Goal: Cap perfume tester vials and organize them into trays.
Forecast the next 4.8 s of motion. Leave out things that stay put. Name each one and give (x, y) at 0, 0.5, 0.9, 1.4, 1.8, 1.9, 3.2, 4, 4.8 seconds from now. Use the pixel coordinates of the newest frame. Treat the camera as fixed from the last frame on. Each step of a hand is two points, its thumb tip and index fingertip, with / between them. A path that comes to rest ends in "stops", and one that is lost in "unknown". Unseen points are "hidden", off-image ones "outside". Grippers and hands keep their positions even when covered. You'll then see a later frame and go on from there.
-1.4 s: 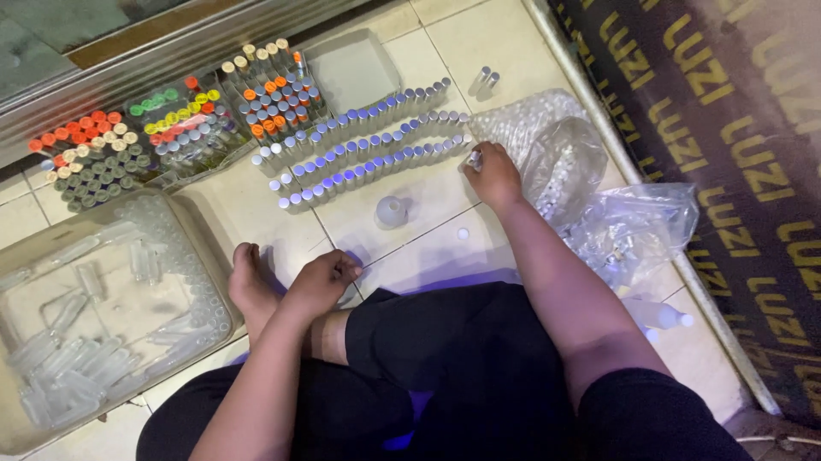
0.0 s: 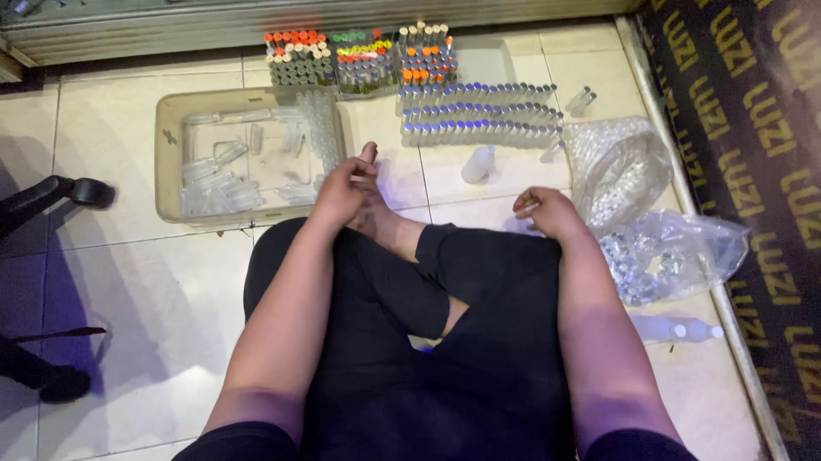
white plastic squeeze bottle: (478, 164) (478, 164) (478, 164) (478, 164) (478, 164) (478, 164) (478, 164) (481, 156) (472, 137)
uncapped clear glass vial: hidden hidden hidden hidden hidden hidden (279, 141) (424, 153) (435, 152)
left hand: (365, 202)/(371, 174) (341, 193)/(355, 179) (334, 193)/(336, 179) (324, 189)/(329, 181) (305, 182)/(304, 179) (300, 181)/(299, 180) (285, 147)/(274, 139) (435, 160)/(434, 155) (449, 148)/(442, 158)
right hand: (538, 216)/(518, 204) (528, 218)/(511, 204) (517, 217)/(511, 207) (508, 216)/(506, 210) (509, 210)/(507, 206) (508, 208)/(507, 206) (507, 194)/(510, 199) (469, 170)/(478, 149) (474, 151)/(468, 110)

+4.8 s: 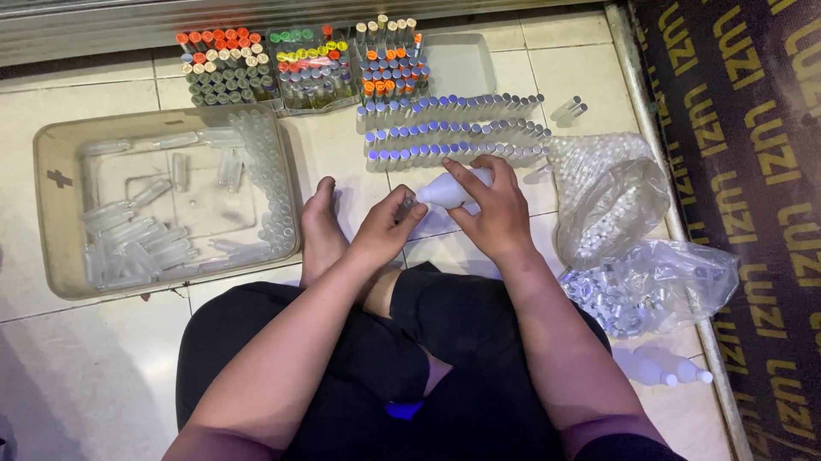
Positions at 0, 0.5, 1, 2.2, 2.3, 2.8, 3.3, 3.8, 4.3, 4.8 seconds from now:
right hand: (453, 205)/(446, 162) (462, 200)/(445, 163) (464, 199)/(446, 164) (470, 199)/(445, 168) stops

